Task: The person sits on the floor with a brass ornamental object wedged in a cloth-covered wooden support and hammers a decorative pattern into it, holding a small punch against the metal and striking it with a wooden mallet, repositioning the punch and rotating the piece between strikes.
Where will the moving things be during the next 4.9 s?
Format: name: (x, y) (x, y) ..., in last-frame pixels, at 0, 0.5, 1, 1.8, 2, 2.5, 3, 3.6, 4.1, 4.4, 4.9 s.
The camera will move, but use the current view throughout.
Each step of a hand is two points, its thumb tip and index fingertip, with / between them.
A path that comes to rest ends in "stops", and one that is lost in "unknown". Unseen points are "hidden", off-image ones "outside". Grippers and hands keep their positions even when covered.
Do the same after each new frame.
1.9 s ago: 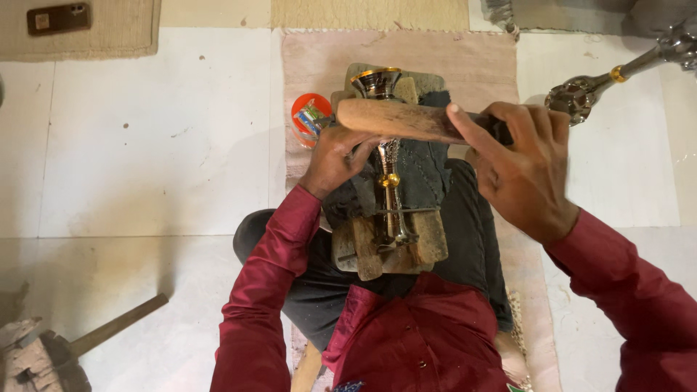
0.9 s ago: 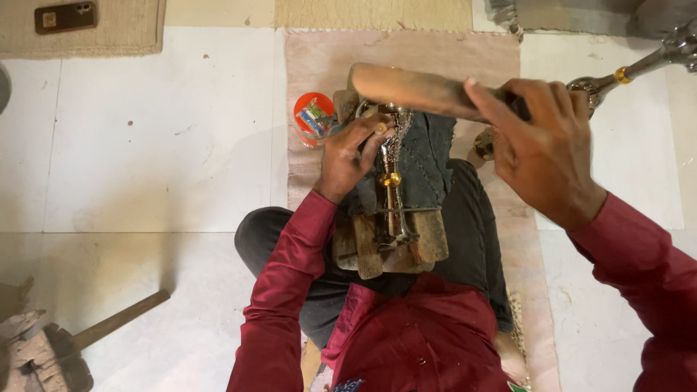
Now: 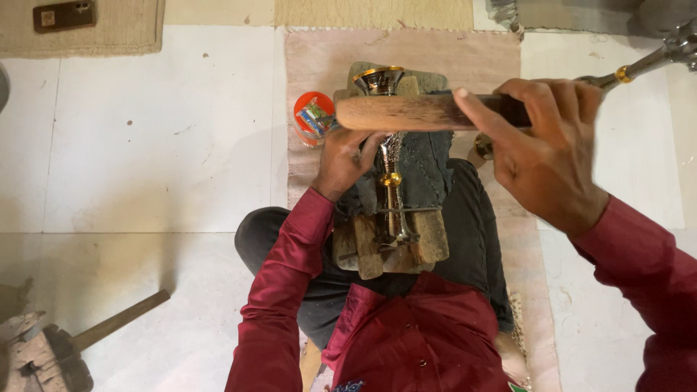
wooden mallet stick: (452, 112) (443, 114) (445, 110) (457, 98) (467, 94) (430, 92) (449, 91) (418, 98) (434, 94) (419, 97) (455, 97)
small punch with wooden handle: hidden hidden hidden (360, 120) (364, 123) hidden hidden hidden hidden hidden (342, 117)
left hand: (381, 134)/(387, 124) (383, 134)/(385, 122) (382, 136)/(390, 126) (382, 122)/(370, 107) (380, 123)/(369, 110) (379, 123)/(372, 116) (380, 123)/(374, 115) (379, 123)/(376, 113) (380, 123)/(378, 113) (380, 124)/(379, 116) (366, 114)/(348, 98)
right hand: (490, 129)/(467, 100) (488, 131)/(473, 96) (490, 128)/(465, 99) (489, 120)/(455, 84) (495, 104)/(455, 77) (484, 91)/(431, 82) (492, 98)/(438, 82) (476, 100)/(433, 80) (479, 100)/(432, 80) (473, 106)/(442, 74) (484, 117)/(453, 75)

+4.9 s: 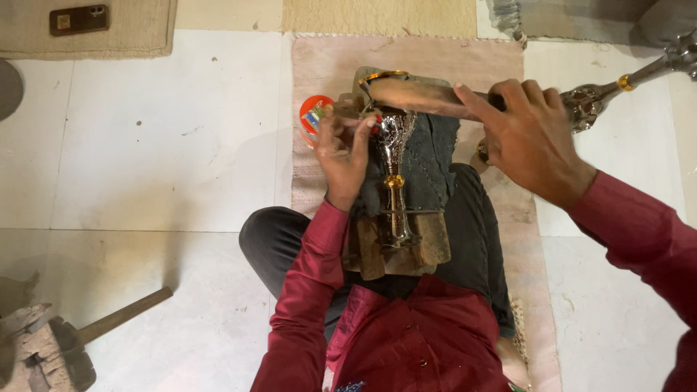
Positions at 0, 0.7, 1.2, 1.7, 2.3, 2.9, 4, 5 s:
wooden mallet stick: (457, 102) (465, 92) (475, 138) (491, 147) (495, 155) (544, 158) (552, 180) (481, 131)
small punch with wooden handle: (346, 120) (370, 112) (420, 131) (415, 129) (417, 132) (424, 134) (428, 136) (409, 120)
left hand: (370, 117)/(352, 102) (388, 120)/(387, 101) (407, 139)/(425, 122) (408, 139)/(425, 121) (406, 140)/(428, 125) (407, 141)/(428, 127) (409, 145)/(434, 129) (399, 130)/(413, 110)
right hand: (486, 122)/(456, 80) (496, 112)/(470, 77) (488, 177)/(491, 131) (512, 179)/(529, 143) (517, 184)/(535, 152) (519, 186)/(537, 157) (517, 197)/(532, 174) (514, 155)/(502, 120)

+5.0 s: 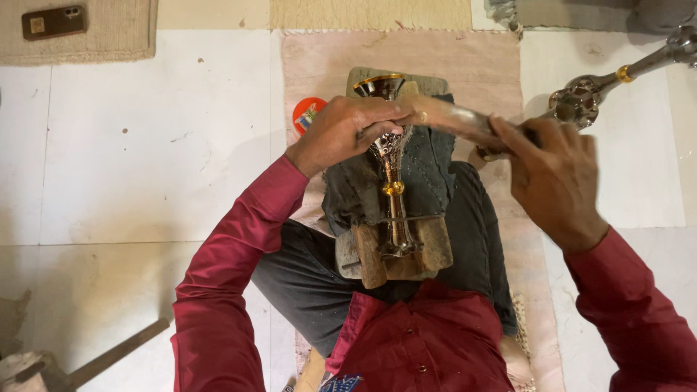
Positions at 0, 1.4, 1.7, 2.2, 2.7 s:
wooden mallet stick: (479, 128) (498, 117) (520, 119) (473, 138) (527, 108)
right hand: (513, 152)/(501, 117) (533, 142)/(545, 101) (536, 147)/(560, 114) (504, 170)/(496, 131) (529, 151)/(549, 107)

